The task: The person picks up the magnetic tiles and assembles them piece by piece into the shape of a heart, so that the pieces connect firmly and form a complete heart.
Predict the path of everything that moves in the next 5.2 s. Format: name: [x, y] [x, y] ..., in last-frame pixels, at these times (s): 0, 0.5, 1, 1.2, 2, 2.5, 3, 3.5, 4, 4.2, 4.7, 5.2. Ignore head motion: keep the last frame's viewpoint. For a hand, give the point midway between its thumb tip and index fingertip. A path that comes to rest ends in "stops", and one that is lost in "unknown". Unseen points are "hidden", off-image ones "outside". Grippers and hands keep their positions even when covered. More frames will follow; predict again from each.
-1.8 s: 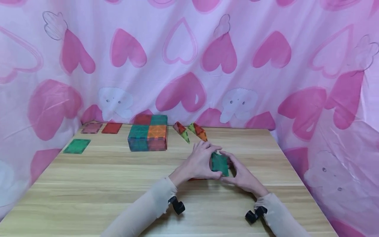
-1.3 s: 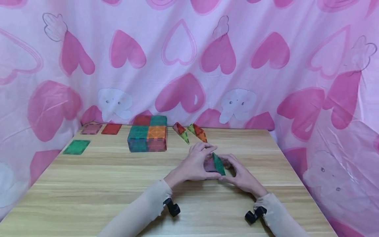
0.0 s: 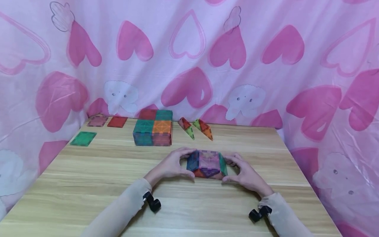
purple multicolored trapezoid tile block: [207, 164] [207, 164] [208, 163] [208, 162] [210, 162] [201, 162] [171, 157] [152, 146] stops
green square magnetic tile: [223, 164] [224, 165] [225, 163] [225, 162] [227, 163] [217, 164] [185, 159] [165, 147] stops
left hand: [197, 164] [198, 164] [199, 163] [200, 164] [200, 162] [191, 161] [157, 157] [138, 146] [136, 146] [137, 146] [125, 140] [84, 141]
right hand: [223, 169] [223, 168] [225, 161] [224, 161] [223, 164] [224, 162] [225, 161] [224, 162] [223, 159] [213, 153] [193, 133] [190, 130]

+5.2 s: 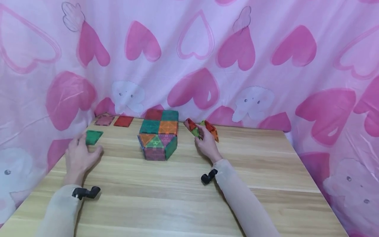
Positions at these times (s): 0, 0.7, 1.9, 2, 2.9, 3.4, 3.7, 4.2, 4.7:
green square magnetic tile: [92, 137] [105, 144] [103, 131] [103, 130] [178, 161] [193, 164] stops
pink, red and lime triangle tile strip: [192, 128] [193, 130] [215, 166] [214, 166] [211, 174] stops
left hand: [91, 140] [105, 146] [94, 128] [97, 128] [178, 163] [195, 167] stops
right hand: [196, 131] [198, 134] [225, 171] [225, 171] [221, 178] [220, 179] [220, 179] [230, 161] [231, 143]

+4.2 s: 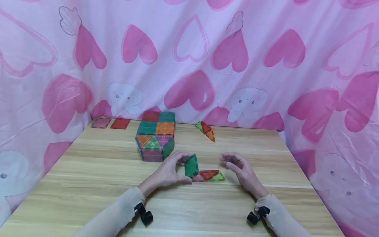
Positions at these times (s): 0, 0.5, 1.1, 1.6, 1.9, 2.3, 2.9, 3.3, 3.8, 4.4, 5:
lime, red and orange triangle tile strip: [206, 130] [206, 130] [207, 130] [207, 129] [206, 130] [210, 134] [211, 151] [208, 155] [209, 155] stops
left hand: [193, 169] [193, 169] [193, 170] [194, 169] [194, 169] [193, 168] [193, 169] [193, 169] [193, 166] [196, 157] [118, 113]
right hand: [226, 160] [227, 143] [216, 135] [212, 136] [213, 137] [220, 140] [222, 154] [217, 158] [220, 161] [220, 169] [219, 168]

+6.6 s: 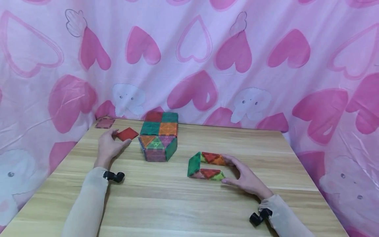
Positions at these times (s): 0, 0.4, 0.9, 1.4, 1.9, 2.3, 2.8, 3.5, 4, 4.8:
red square magnetic tile: [127, 134] [124, 124] [159, 120] [210, 157] [211, 161] stops
pink square magnetic tile: [105, 123] [105, 123] [105, 123] [105, 123] [105, 123] [105, 123] [105, 123] [105, 123] [106, 122] [119, 132]
left hand: [123, 135] [118, 124] [154, 121] [206, 156] [207, 159] [206, 158] [171, 118] [99, 119] [113, 129] [114, 134]

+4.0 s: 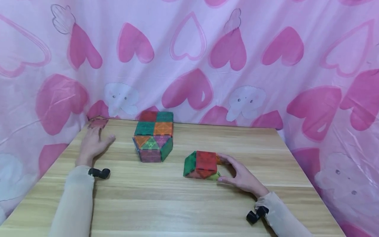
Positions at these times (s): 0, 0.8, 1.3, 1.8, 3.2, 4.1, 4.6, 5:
pink square magnetic tile: [98, 123] [112, 134] [115, 122] [151, 117] [220, 164] stops
left hand: [106, 130] [108, 135] [109, 122] [146, 118] [223, 163] [194, 165] [194, 165] [194, 168]

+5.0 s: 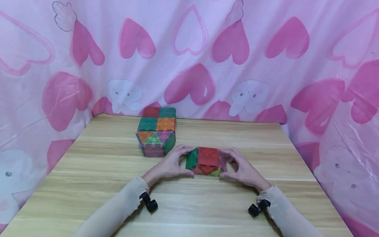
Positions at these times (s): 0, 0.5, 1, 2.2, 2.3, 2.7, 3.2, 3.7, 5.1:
purple multicolored trapezoid tile block: [155, 143] [155, 143] [155, 143] [155, 143] [155, 143] [155, 143] [155, 143] [156, 143] [180, 160]
green square magnetic tile: [169, 144] [169, 144] [169, 144] [169, 144] [169, 144] [169, 144] [169, 144] [170, 145] [197, 161]
green square magnetic tile: [192, 159] [193, 157] [193, 159] [207, 165] [210, 167] [210, 167] [210, 168] [215, 157] [209, 145]
lime, red and orange triangle tile strip: hidden [209, 148] [209, 154] [213, 148] [214, 149] [215, 149] [215, 149] [219, 140] [206, 130]
red square magnetic tile: [208, 157] [209, 161] [209, 168] [222, 157] [224, 157] [225, 158] [225, 158] hidden hidden
multicolored square magnetic tile box: [158, 120] [158, 120] [158, 120] [158, 120] [158, 120] [158, 120] [158, 120] [158, 120] [180, 134]
left hand: [196, 163] [198, 159] [200, 157] [203, 165] [204, 166] [185, 133] [140, 116] [142, 121] [155, 132]
right hand: [220, 164] [223, 161] [222, 160] [232, 152] [233, 151] [226, 155] [223, 157] [227, 148] [214, 138]

